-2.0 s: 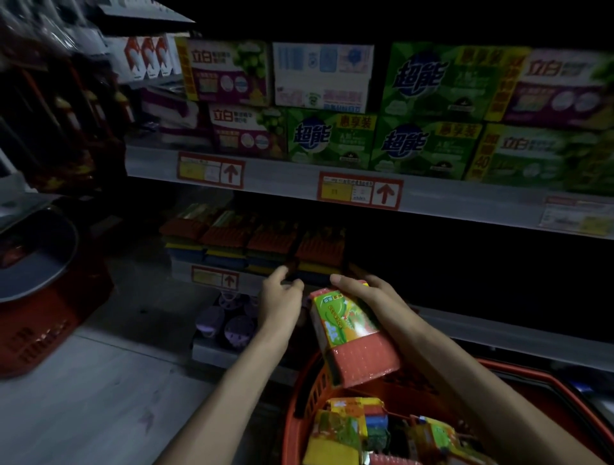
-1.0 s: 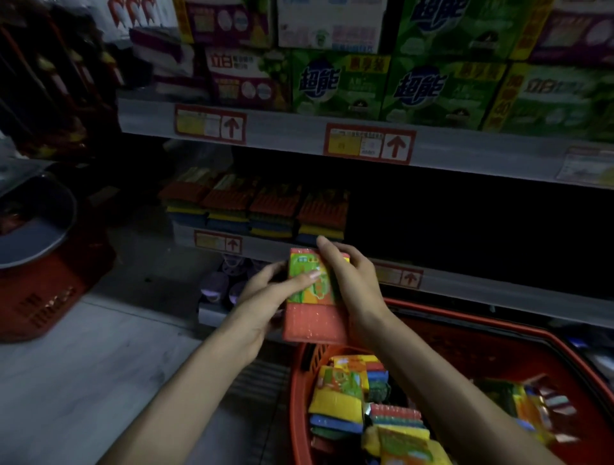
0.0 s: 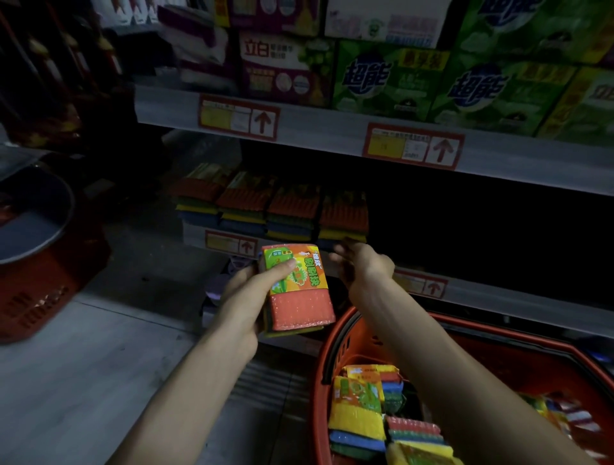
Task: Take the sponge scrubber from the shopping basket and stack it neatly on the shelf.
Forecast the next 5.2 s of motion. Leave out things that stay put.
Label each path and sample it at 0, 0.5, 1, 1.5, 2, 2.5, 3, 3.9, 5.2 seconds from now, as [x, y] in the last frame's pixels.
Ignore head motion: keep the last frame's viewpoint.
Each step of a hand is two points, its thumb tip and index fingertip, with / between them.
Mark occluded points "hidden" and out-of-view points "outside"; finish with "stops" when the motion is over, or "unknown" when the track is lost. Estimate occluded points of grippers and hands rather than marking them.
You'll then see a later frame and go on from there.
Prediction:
red-faced multicolour sponge scrubber pack: [296, 289] [292, 286] [243, 282] [232, 283] [238, 282] [252, 283] [257, 285] [347, 302] [451, 256]
left hand: [297, 261]/[289, 262] [292, 259]/[284, 261] [238, 253]/[230, 261] [227, 253]/[222, 265] [233, 253]/[224, 265] [249, 252]/[236, 265] [255, 255]/[243, 265] [346, 276]/[333, 276] [416, 273]/[402, 271]
right hand: [347, 245]/[343, 247] [341, 246]/[337, 252] [296, 236]/[297, 242] [290, 231]/[288, 236] [294, 234]/[292, 239] [342, 240]/[339, 247] [344, 239]/[340, 245] [393, 285]/[388, 292] [455, 290]/[456, 288]

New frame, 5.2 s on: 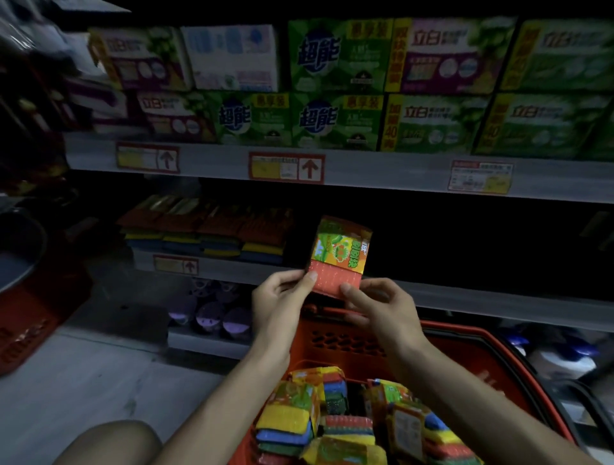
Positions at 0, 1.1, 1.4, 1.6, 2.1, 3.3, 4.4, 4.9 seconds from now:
red-faced multicolour sponge scrubber pack: [339, 257] [311, 240] stops
left hand: [314, 274]/[307, 274] [285, 259]/[280, 246] [286, 265]/[289, 262] [296, 263]/[298, 265] [296, 258]/[298, 262] [259, 256]/[261, 259] [255, 250]/[256, 253] [225, 255]/[229, 258]
right hand: [345, 287]/[354, 285] [327, 239]/[332, 256] [336, 264]/[338, 267] [329, 264]/[326, 267] [324, 260]/[320, 265] [309, 266]/[307, 275] [315, 262]/[311, 269] [304, 264]/[302, 274]

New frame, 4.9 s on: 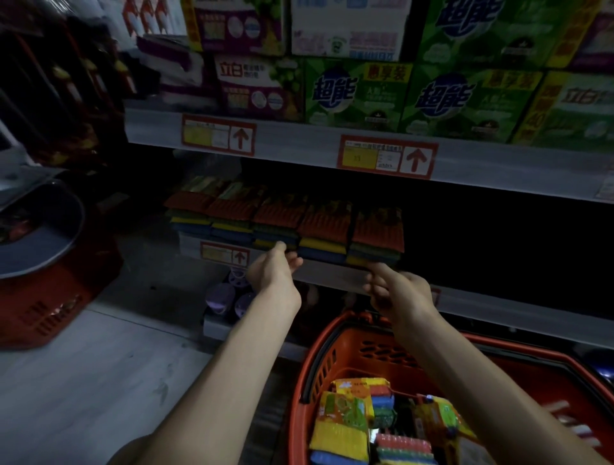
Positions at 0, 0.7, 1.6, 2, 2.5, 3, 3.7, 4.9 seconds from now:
yellow and green-faced sponge scrubber pack: outside outside outside outside outside outside [383, 405] [391, 393]
yellow and red-faced sponge scrubber pack: [404, 450] [404, 450] [404, 450] [404, 450] [404, 450] [404, 450] [404, 450] outside
left hand: [283, 250]/[288, 253] [279, 239]/[281, 245] [434, 377]/[432, 375] outside/[481, 462] outside [429, 413]/[419, 418] [396, 370]/[402, 367] [405, 428]/[396, 361]
right hand: [371, 267]/[366, 276] [373, 269]/[369, 276] [549, 445]/[539, 432] outside outside/[515, 436] outside/[504, 411] [477, 450]/[463, 418] outside/[408, 444]

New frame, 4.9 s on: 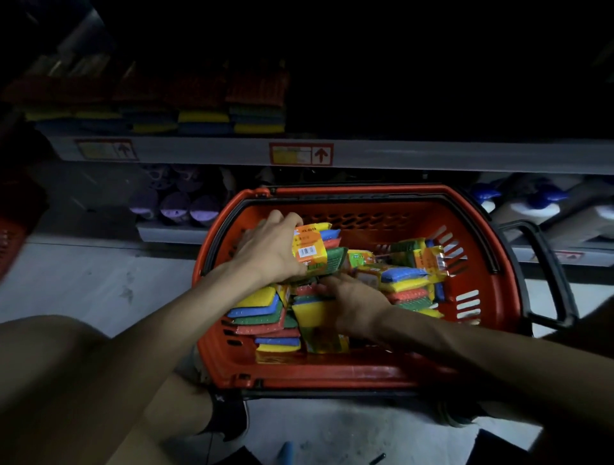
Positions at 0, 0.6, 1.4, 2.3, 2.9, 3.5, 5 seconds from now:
yellow and green-faced sponge scrubber pack: [309, 251] [319, 223] [340, 180] [343, 175] [350, 209] [342, 236] [346, 121]
yellow and red-faced sponge scrubber pack: [319, 318] [323, 307] [438, 218] [423, 228] [444, 241] [454, 256] [430, 275]
left hand: [306, 271]/[301, 222] [315, 214]/[289, 190] [311, 204]/[340, 149] [314, 142]/[315, 148] [351, 216]/[342, 197] [349, 216]/[341, 214] [338, 121]/[302, 117]
right hand: [323, 328]/[320, 284] [322, 306]/[324, 262] [439, 167]/[421, 182] [450, 152]/[412, 182] [436, 178]/[417, 215] [436, 199]/[422, 208] [360, 164]/[356, 161]

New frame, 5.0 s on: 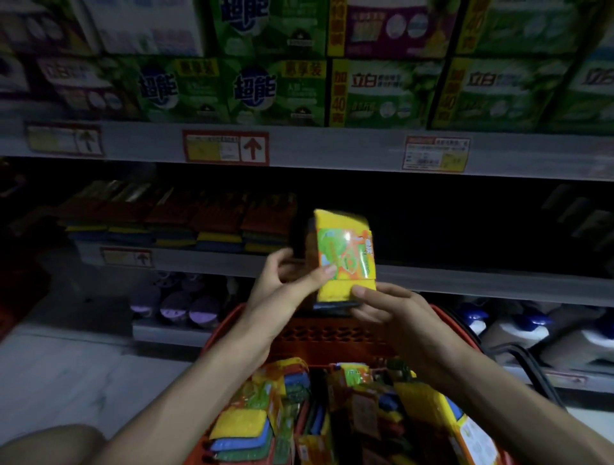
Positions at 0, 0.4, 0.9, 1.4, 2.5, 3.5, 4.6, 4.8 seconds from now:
yellow and green-faced sponge scrubber pack: [342, 259] [343, 232] [329, 218] [321, 220] [317, 220] stops
yellow and red-faced sponge scrubber pack: [443, 422] [443, 422] [443, 422] [443, 422] [443, 422] [443, 422] [438, 425] [426, 411]
left hand: [335, 265]/[305, 248] [318, 251]/[308, 243] [311, 254]/[289, 233] [311, 251]/[285, 235] [301, 247]/[300, 250] [299, 247]/[300, 250] [395, 357]/[400, 358] [408, 368]/[406, 344]
right hand: [354, 295]/[351, 287] [341, 268]/[354, 256] [331, 261]/[345, 242] [336, 257]/[348, 232] [335, 240]/[335, 250] [332, 246]/[332, 251] [424, 435]/[441, 362] [439, 425]/[459, 396]

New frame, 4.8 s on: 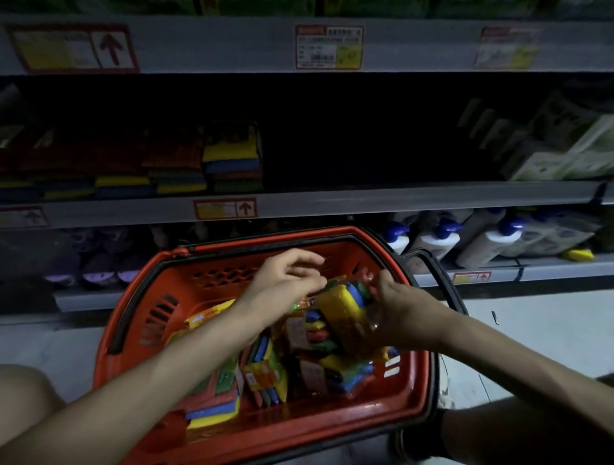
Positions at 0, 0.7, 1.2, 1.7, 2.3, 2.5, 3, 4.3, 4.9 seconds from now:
yellow and red-faced sponge scrubber pack: [349, 314] [327, 234] [309, 222] [311, 224] [310, 225] [309, 232] [307, 234] [313, 143] [301, 137]
left hand: [327, 279]/[327, 260] [322, 279]/[295, 218] [314, 265]/[277, 204] [319, 266]/[287, 213] [320, 252]/[289, 208] [316, 251]/[292, 214] [326, 236]/[302, 215] [288, 173]/[272, 155] [280, 172]/[256, 159]
right hand: [360, 323]/[378, 297] [354, 268]/[364, 183] [349, 264]/[359, 189] [338, 242]/[340, 198] [333, 231]/[341, 175] [333, 233]/[331, 189] [329, 233]/[328, 193] [314, 184]/[326, 178] [310, 164]/[318, 166]

